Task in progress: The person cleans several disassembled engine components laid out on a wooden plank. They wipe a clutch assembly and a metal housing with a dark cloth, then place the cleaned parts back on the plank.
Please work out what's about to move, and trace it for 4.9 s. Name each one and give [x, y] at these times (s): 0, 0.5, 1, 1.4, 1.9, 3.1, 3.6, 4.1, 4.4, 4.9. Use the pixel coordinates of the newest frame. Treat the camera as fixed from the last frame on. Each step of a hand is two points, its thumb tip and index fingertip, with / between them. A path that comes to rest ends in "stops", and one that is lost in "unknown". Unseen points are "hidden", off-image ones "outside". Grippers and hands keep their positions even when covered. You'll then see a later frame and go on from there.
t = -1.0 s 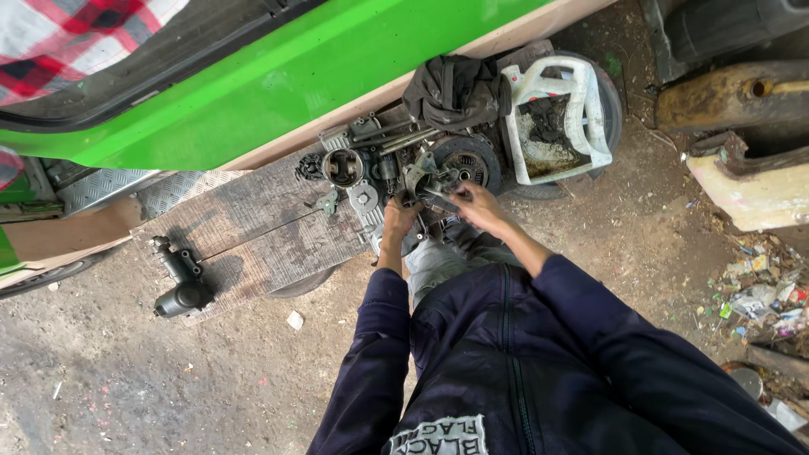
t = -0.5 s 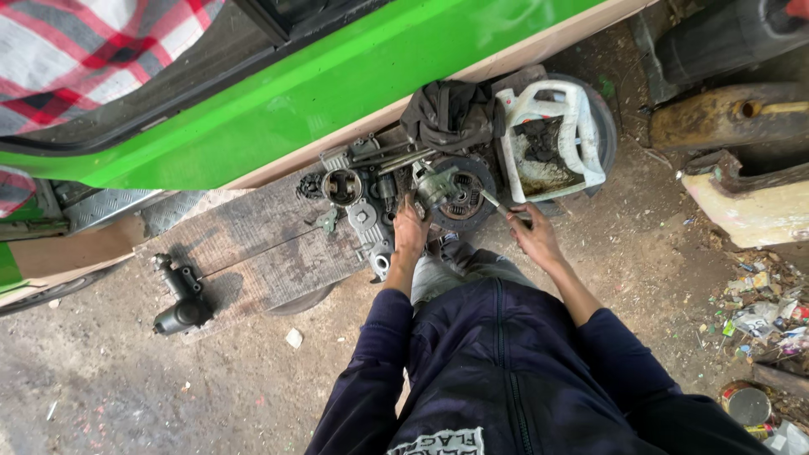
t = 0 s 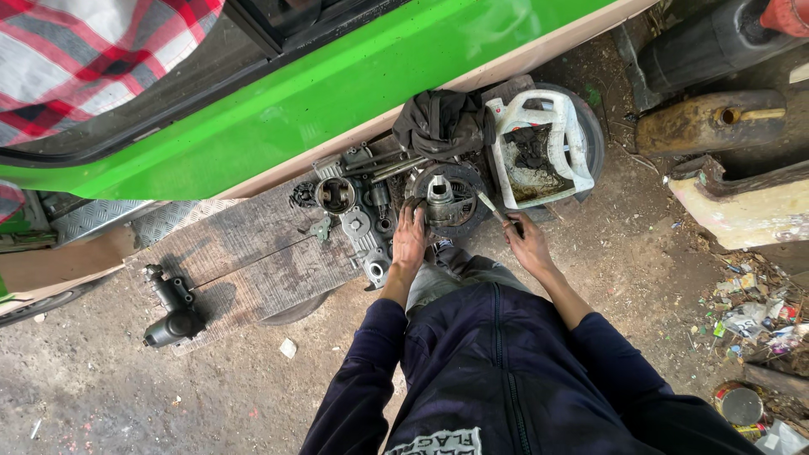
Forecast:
grey metal housing: [440, 195] [440, 195] [440, 195] [440, 195] [461, 210] [448, 204] stops
black-handled metal scraper: [499, 215] [495, 208] [499, 222] [501, 225] hidden [478, 209] [468, 209] [455, 202] [448, 197] [482, 200]
left hand: [429, 225]/[420, 200] [410, 230]/[423, 207] [417, 236]/[427, 224] [428, 236]/[431, 228] [431, 230]/[444, 221] [432, 223]/[404, 206] [413, 230]/[380, 226] [435, 220]/[416, 195] [409, 215]/[385, 199] [393, 231]/[370, 219]
right hand: [503, 223]/[505, 215] [500, 219]/[502, 208] [502, 234]/[508, 225] [505, 237]/[508, 230] [463, 206]/[469, 211] [496, 219]/[488, 201] [504, 210]/[471, 201] [494, 208]/[459, 202] [469, 197]/[473, 209] [483, 199]/[499, 198]

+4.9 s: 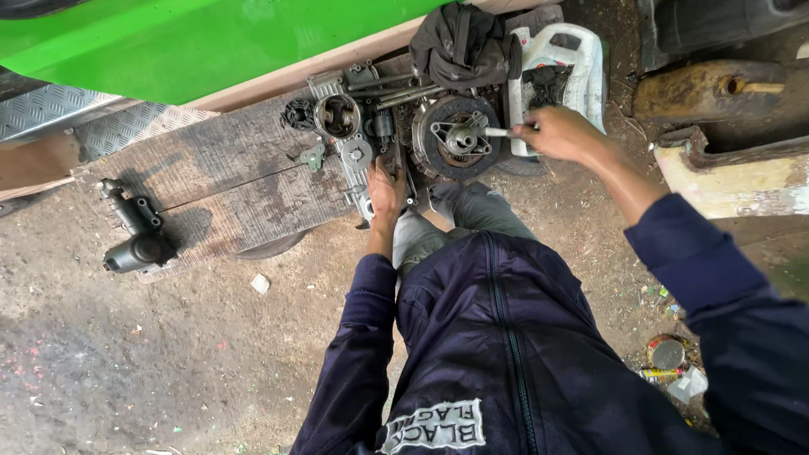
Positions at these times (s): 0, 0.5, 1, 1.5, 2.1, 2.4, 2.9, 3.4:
black-handled metal scraper: [508, 131] [528, 148] [516, 148] [519, 139] [506, 152] [500, 148] [501, 132] [502, 142]
left hand: [403, 159]/[378, 142] [440, 138]/[427, 131] [472, 152]/[427, 108] [471, 152]/[438, 110] [468, 158]/[444, 122] [471, 151]/[441, 115] [474, 150]/[435, 106] [455, 150]/[440, 109]
right hand: [512, 129]/[525, 131] [534, 157]/[533, 149] [526, 154]/[520, 146] [529, 149]/[522, 138] [516, 176]/[511, 146] [514, 166]/[505, 148] [501, 137]/[499, 135] [498, 138]/[498, 143]

